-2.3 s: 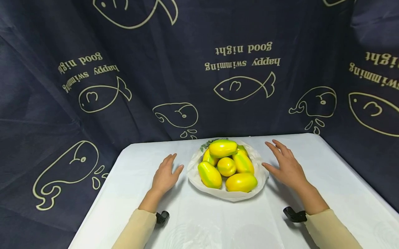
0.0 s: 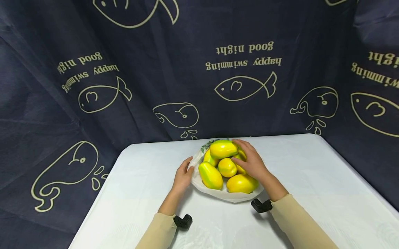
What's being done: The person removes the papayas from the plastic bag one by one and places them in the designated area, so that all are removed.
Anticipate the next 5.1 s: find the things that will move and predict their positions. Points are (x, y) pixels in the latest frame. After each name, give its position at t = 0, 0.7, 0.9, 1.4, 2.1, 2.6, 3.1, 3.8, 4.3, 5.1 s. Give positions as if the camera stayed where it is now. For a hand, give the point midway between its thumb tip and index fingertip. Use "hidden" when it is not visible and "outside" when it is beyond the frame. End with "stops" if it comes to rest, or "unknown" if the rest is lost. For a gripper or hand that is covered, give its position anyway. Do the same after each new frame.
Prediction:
yellow-green papaya: (223, 149) (223, 149) (223, 149) (222, 149) (234, 144) (251, 139) (268, 139) (278, 144) (279, 148) (278, 150)
right hand: (233, 150) (231, 148) (231, 148) (231, 148) (242, 145) (261, 143) (278, 142) (287, 148) (287, 152) (288, 154)

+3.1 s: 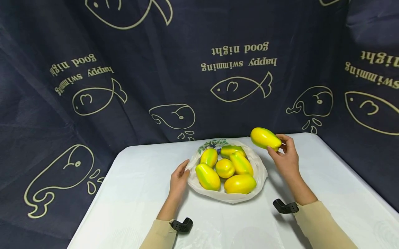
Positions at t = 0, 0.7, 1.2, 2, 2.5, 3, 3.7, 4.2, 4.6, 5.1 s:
yellow-green papaya: (265, 139) (275, 143) (275, 147) (274, 150) stops
right hand: (274, 142) (283, 147) (284, 151) (285, 153) (281, 153) (280, 147) (260, 153) (247, 168) (244, 178) (244, 184)

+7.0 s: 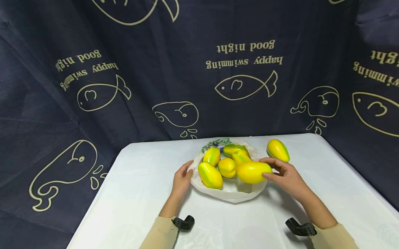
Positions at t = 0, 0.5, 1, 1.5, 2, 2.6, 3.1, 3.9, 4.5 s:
yellow papaya: (254, 172) (269, 158) (283, 150) (294, 146) (302, 147) (301, 150) (299, 152) stops
right hand: (263, 168) (280, 157) (293, 150) (305, 150) (311, 150) (311, 152) (309, 156) (309, 156) (310, 151)

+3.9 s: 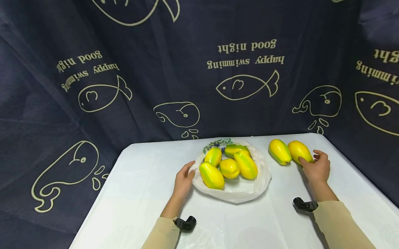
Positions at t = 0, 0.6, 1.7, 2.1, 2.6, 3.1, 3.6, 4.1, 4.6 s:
yellow-green papaya: (246, 165) (246, 165) (246, 165) (246, 165) (246, 164) (246, 163) (246, 163) (252, 161) (264, 152)
right hand: (312, 156) (312, 151) (263, 155) (253, 161) (249, 165) (249, 166) (250, 165) (254, 161) (266, 153)

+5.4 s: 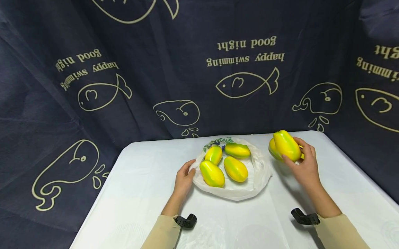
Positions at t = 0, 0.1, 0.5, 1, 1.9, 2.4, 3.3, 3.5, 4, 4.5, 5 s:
yellow-green papaya: (287, 146) (290, 145) (303, 145) (317, 146) (323, 151) (321, 153) stops
right hand: (291, 147) (293, 146) (309, 145) (324, 146) (333, 152) (330, 153) (329, 153) (328, 152) (314, 144) (292, 143) (270, 149)

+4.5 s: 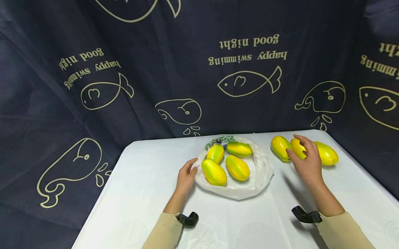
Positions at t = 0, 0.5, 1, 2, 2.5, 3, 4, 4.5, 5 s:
yellow-green papaya: (238, 168) (238, 168) (238, 168) (237, 168) (237, 168) (237, 167) (262, 162) (279, 161) (291, 163)
right hand: (294, 143) (272, 148) (255, 156) (240, 164) (238, 167) (240, 166) (267, 160) (287, 158) (299, 159)

